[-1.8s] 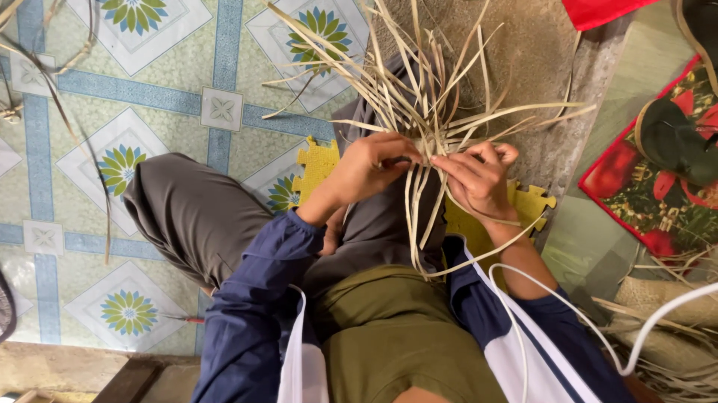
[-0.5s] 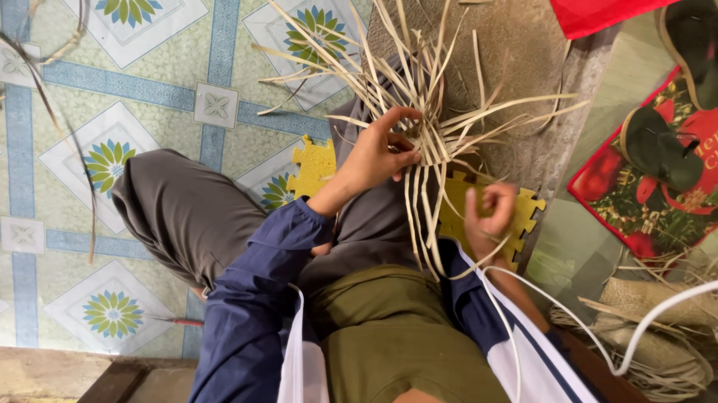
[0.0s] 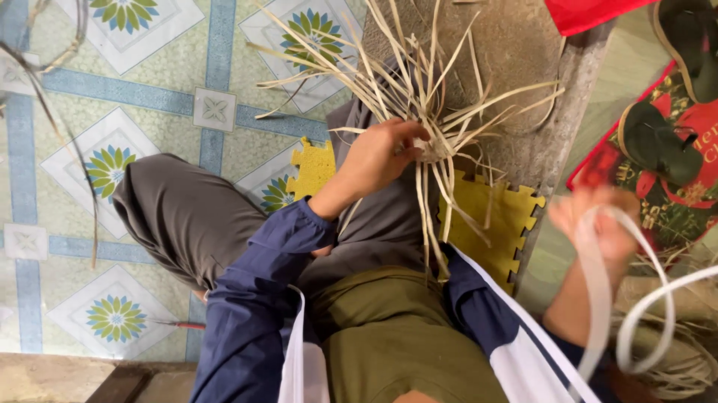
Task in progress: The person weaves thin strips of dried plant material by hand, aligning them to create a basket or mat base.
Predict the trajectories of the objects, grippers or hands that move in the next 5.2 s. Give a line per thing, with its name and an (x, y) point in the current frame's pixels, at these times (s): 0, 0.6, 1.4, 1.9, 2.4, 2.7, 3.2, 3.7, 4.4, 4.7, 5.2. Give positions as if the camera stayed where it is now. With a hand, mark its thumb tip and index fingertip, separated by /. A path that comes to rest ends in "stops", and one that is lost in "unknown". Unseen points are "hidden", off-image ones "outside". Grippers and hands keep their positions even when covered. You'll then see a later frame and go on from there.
woven piece of dried plant strips: (435, 143) (432, 123) (418, 140) (413, 135) (413, 128) (415, 129) (415, 128) (428, 141) (434, 145) (436, 138) (431, 145)
left hand: (418, 155)/(427, 141) (441, 158)/(432, 147) (405, 158)/(401, 159) (413, 158)/(409, 157) (415, 156)/(411, 156) (413, 154)/(411, 140) (417, 151)/(417, 122) (417, 160)/(414, 136) (424, 162)/(421, 133) (423, 156)/(416, 130) (416, 156)/(413, 130)
right hand: (604, 221)/(595, 206) (446, 159)/(442, 129) (431, 147)/(434, 126) (422, 150)/(427, 145) (420, 144)/(423, 135) (423, 142)/(424, 134) (412, 148)/(420, 146) (417, 174)/(420, 175) (417, 181)/(425, 186) (406, 290)/(412, 290) (415, 170)/(422, 174)

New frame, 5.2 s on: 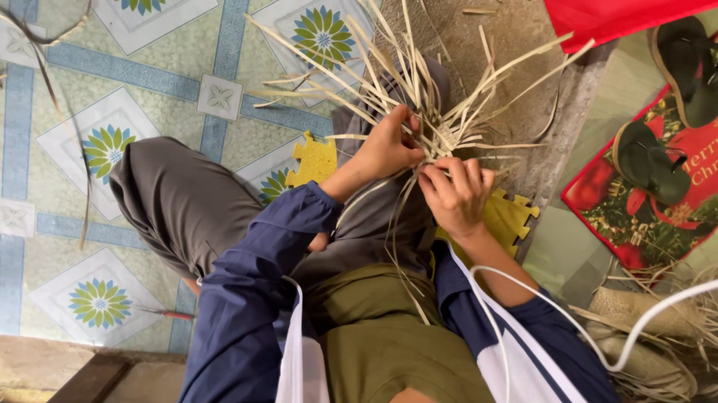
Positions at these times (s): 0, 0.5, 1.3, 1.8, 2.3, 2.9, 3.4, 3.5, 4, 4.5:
woven piece of dried plant strips: (436, 143) (443, 140) (436, 131) (434, 129) (434, 129) (432, 127) (434, 125) (434, 125) (435, 128) (441, 134)
left hand: (420, 154)/(419, 128) (427, 158)/(430, 144) (428, 163)/(428, 144) (424, 160)/(425, 146) (422, 153)/(430, 143) (419, 153)/(428, 145) (420, 152)/(428, 144) (420, 151)/(428, 143) (427, 144)/(425, 138) (434, 150)/(430, 133)
right hand: (419, 166)/(426, 171) (436, 163)/(435, 167) (441, 141)/(448, 141) (428, 136)/(438, 133) (446, 128)/(450, 125) (438, 138)/(444, 135) (434, 144)/(437, 140) (432, 146)/(436, 142) (427, 151)/(433, 148) (428, 167)/(429, 164)

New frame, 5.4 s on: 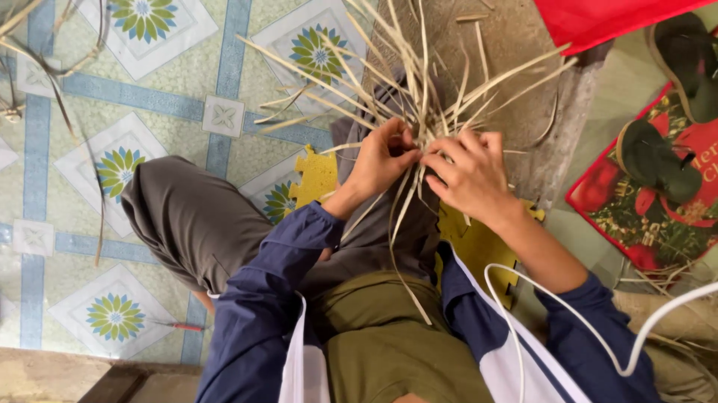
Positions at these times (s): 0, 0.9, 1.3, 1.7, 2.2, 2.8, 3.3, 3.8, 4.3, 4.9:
left hand: (422, 154)/(410, 142) (425, 158)/(415, 136) (428, 160)/(418, 138) (424, 153)/(415, 132) (427, 154)/(416, 140) (425, 151)/(414, 135) (428, 155)/(416, 132) (432, 161)/(414, 121) (430, 156)/(414, 150) (437, 151)/(422, 142)
right hand: (430, 175)/(426, 159) (435, 145)/(440, 147) (422, 140)/(428, 134) (419, 156)/(435, 163) (426, 171)/(433, 178) (431, 157)/(438, 158) (432, 152)/(439, 156) (410, 139)/(417, 126) (425, 171)/(435, 165) (448, 198)/(463, 178)

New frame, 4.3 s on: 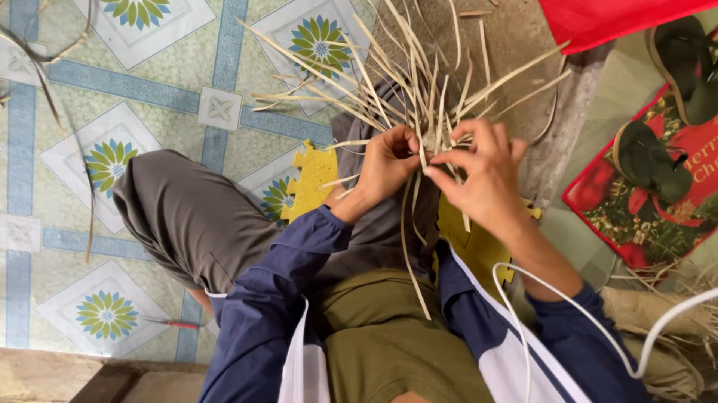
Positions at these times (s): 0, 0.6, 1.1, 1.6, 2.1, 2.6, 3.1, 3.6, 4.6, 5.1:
woven piece of dried plant strips: (434, 139) (441, 131) (441, 140) (442, 136) (435, 136) (433, 132) (430, 127) (429, 124) (434, 134) (432, 137)
left hand: (433, 157)/(417, 150) (440, 152)/(426, 143) (435, 166)/(438, 153) (428, 151)/(431, 140) (432, 158)/(429, 129) (434, 148)/(433, 144) (431, 141)/(430, 141) (428, 138)/(426, 136) (427, 141)/(409, 126) (421, 139)/(402, 122)
right hand: (430, 173)/(440, 167) (450, 199)/(466, 180) (426, 169)/(429, 164) (464, 137)/(467, 131) (444, 154)/(448, 147) (438, 151)/(445, 144) (430, 140)/(438, 138) (426, 135)/(440, 129) (424, 155)/(428, 149) (425, 158)/(428, 154)

